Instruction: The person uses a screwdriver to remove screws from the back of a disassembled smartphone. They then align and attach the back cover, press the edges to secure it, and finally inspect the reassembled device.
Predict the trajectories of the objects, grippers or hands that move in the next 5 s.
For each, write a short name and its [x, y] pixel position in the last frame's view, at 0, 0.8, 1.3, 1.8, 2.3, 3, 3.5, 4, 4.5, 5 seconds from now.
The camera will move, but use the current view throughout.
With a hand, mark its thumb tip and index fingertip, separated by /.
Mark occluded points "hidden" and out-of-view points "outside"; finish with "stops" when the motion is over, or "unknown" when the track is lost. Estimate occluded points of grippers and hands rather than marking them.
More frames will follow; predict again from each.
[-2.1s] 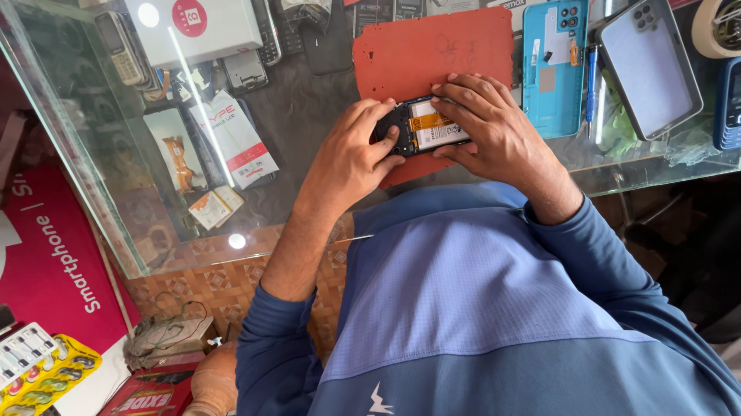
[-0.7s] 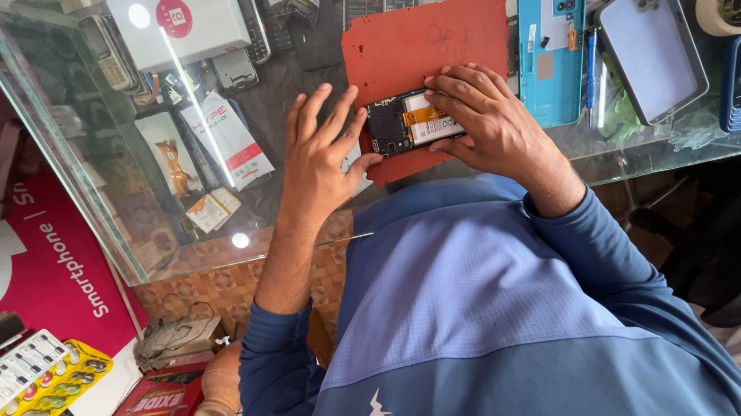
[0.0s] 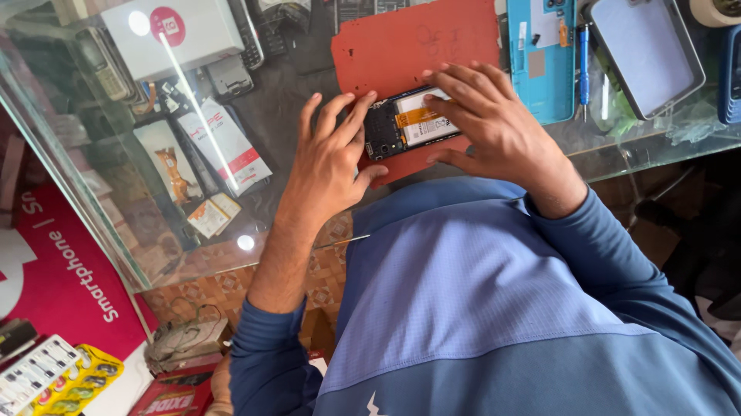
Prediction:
blue precision screwdriver: [584, 66] [673, 54] [647, 108] [656, 117] [571, 142] [528, 164] [483, 207] [561, 156] [536, 165] [509, 182]
opened smartphone with exposed battery: [418, 119] [493, 118] [487, 141] [491, 147] [491, 164] [469, 163] [450, 150] stops
left hand: [377, 169]/[360, 136] [469, 166]/[453, 118] [483, 181]/[456, 130] [494, 182]/[488, 156] [493, 191]/[494, 177] [451, 201]/[430, 165] [450, 213]/[449, 206] [453, 204]/[453, 191] [441, 201]/[441, 197] [450, 207]/[443, 206]
right hand: [443, 156]/[437, 100] [687, 87]/[705, 61] [625, 112]/[641, 104] [632, 120]/[651, 110] [578, 151]/[576, 144] [547, 170]/[542, 161] [488, 202]/[477, 192] [545, 175]/[547, 171] [517, 175]/[543, 159] [498, 192]/[546, 185]

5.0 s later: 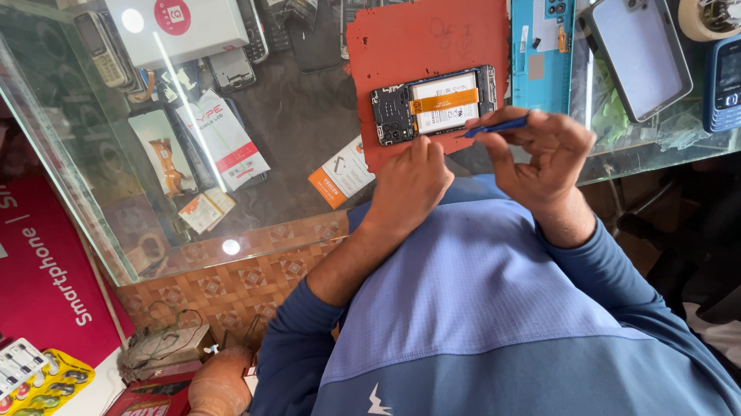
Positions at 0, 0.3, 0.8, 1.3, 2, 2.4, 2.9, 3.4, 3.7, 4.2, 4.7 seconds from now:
blue precision screwdriver: [498, 127] [460, 147] [480, 154] [458, 162] [429, 125] [423, 130] [417, 120] [420, 131] [423, 129] [410, 141] [515, 85]
left hand: [438, 162]/[431, 159] [402, 161]/[386, 151] [424, 164]/[396, 151] [423, 160]/[395, 143] [393, 135]/[398, 115] [401, 134]/[398, 114] [407, 132]/[376, 83] [408, 133]/[374, 83] [405, 136]/[374, 86] [402, 135]/[372, 88] [410, 141]/[379, 97]
right hand: [487, 131]/[536, 109] [450, 154]/[473, 139] [463, 158]/[522, 147] [447, 167]/[473, 157] [432, 135]/[440, 117] [420, 135]/[438, 131] [423, 146]/[438, 130] [399, 147]/[425, 130] [405, 146]/[433, 139] [413, 144]/[417, 150] [507, 85]/[516, 66]

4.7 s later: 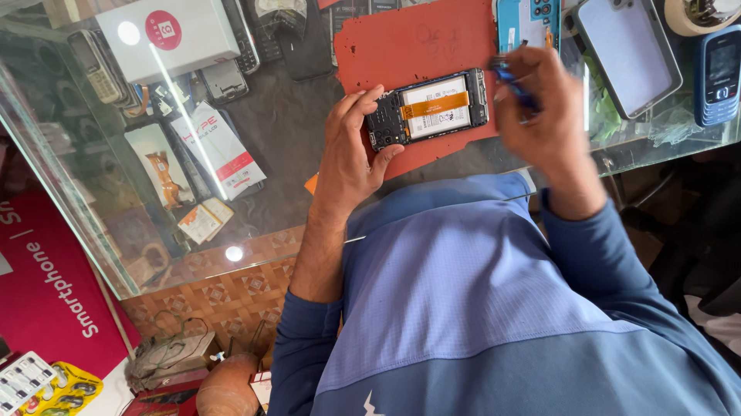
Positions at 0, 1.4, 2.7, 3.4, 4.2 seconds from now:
blue precision screwdriver: [514, 86] [427, 139] [458, 143] [431, 169] [431, 170]
left hand: [407, 147]/[374, 102] [400, 153]/[394, 147] [394, 169]/[390, 164] [387, 169]/[381, 173] [383, 173]/[381, 176]
right hand: [506, 85]/[514, 65] [407, 150]/[410, 151] [444, 155]/[472, 131] [433, 175]/[439, 169] [428, 173]/[440, 169]

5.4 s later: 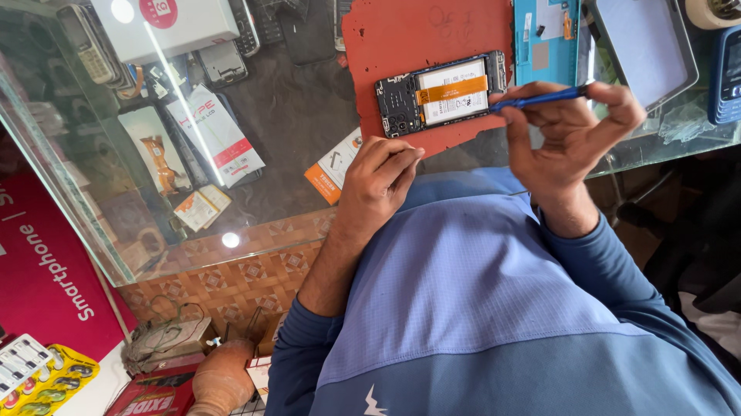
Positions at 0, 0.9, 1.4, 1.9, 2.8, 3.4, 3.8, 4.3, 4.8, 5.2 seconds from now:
blue precision screwdriver: [540, 99] [626, 77] [488, 150] [479, 163] [434, 89] [424, 69] [421, 69] [426, 79] [426, 93] [418, 102]
opened smartphone with exposed battery: [440, 94] [440, 94] [440, 94] [440, 94] [440, 94] [443, 75] [445, 80] [448, 86] [452, 99] [454, 102]
left hand: [417, 161]/[419, 150] [400, 160]/[396, 154] [411, 166]/[404, 162] [426, 166]/[409, 150] [409, 100]/[390, 74] [397, 103]/[389, 53] [436, 124]/[387, 57] [436, 123]/[392, 65] [435, 131]/[389, 79] [436, 129]/[397, 83]
right hand: [511, 104]/[580, 86] [587, 75]/[689, 58] [470, 152]/[522, 140] [457, 166]/[515, 162] [430, 93]/[452, 79] [415, 78]/[438, 55] [406, 88]/[431, 56] [412, 82]/[437, 64] [409, 98]/[428, 80] [409, 104]/[420, 97]

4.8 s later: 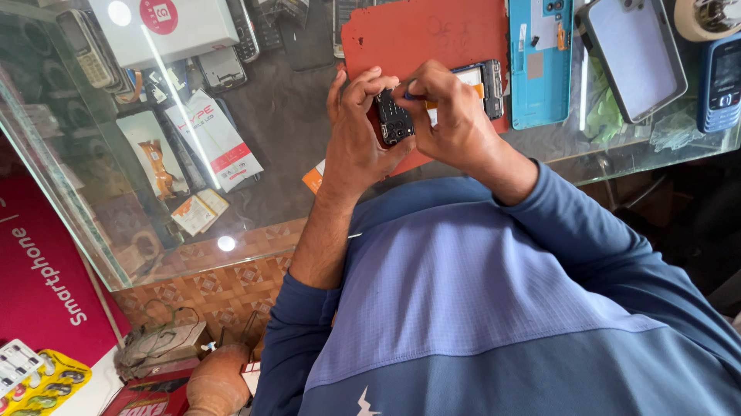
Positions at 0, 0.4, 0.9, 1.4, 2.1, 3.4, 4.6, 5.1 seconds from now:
blue precision screwdriver: [413, 96] [406, 105] [545, 90] [518, 119] [452, 164] [469, 174] [399, 76] [386, 75]
left hand: [424, 135]/[377, 81] [425, 133]/[385, 85] [426, 139]/[389, 78] [293, 102]/[279, 75] [426, 177]/[422, 166] [423, 174]/[416, 166] [366, 103]/[383, 82] [418, 132]/[380, 76]
right hand: [397, 101]/[415, 82] [397, 107]/[408, 100] [537, 90]/[542, 89] [517, 124]/[519, 117] [433, 171]/[445, 164] [448, 179]/[498, 170] [405, 83]/[412, 60] [383, 79]/[391, 51]

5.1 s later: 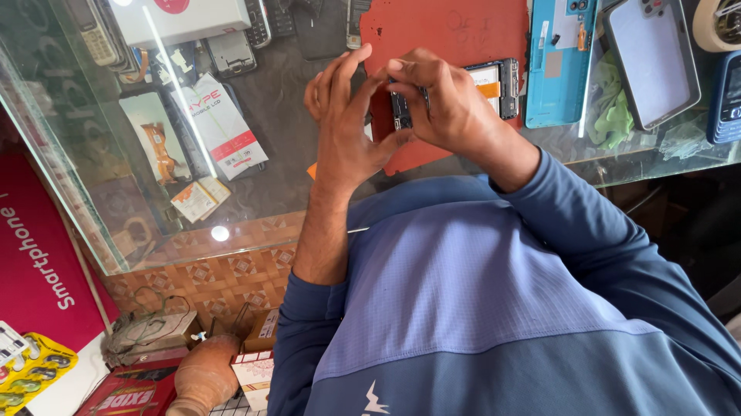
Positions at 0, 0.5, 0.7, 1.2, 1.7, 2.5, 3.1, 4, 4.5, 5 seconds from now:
blue precision screwdriver: [394, 79] [397, 72] [397, 73] [398, 84] [463, 30] [572, 107] [530, 114] [455, 150] [498, 137] [482, 157]
opened smartphone with exposed battery: [454, 98] [460, 93] [464, 90] [468, 89] [470, 88] [459, 99] stops
left hand: [422, 134]/[385, 79] [432, 133]/[393, 70] [420, 131]/[392, 83] [414, 124]/[395, 66] [436, 142]/[397, 63] [431, 137]/[394, 75] [433, 133]/[396, 73] [434, 166]/[435, 155] [425, 159]/[420, 158] [436, 165]/[425, 160]
right hand: [389, 82]/[400, 55] [390, 79]/[406, 57] [390, 87]/[409, 59] [385, 86]/[393, 56] [438, 38]/outside [561, 110]/[566, 107] [528, 119]/[538, 118] [441, 159]/[448, 165] [474, 139]/[515, 111] [460, 163]/[516, 158]

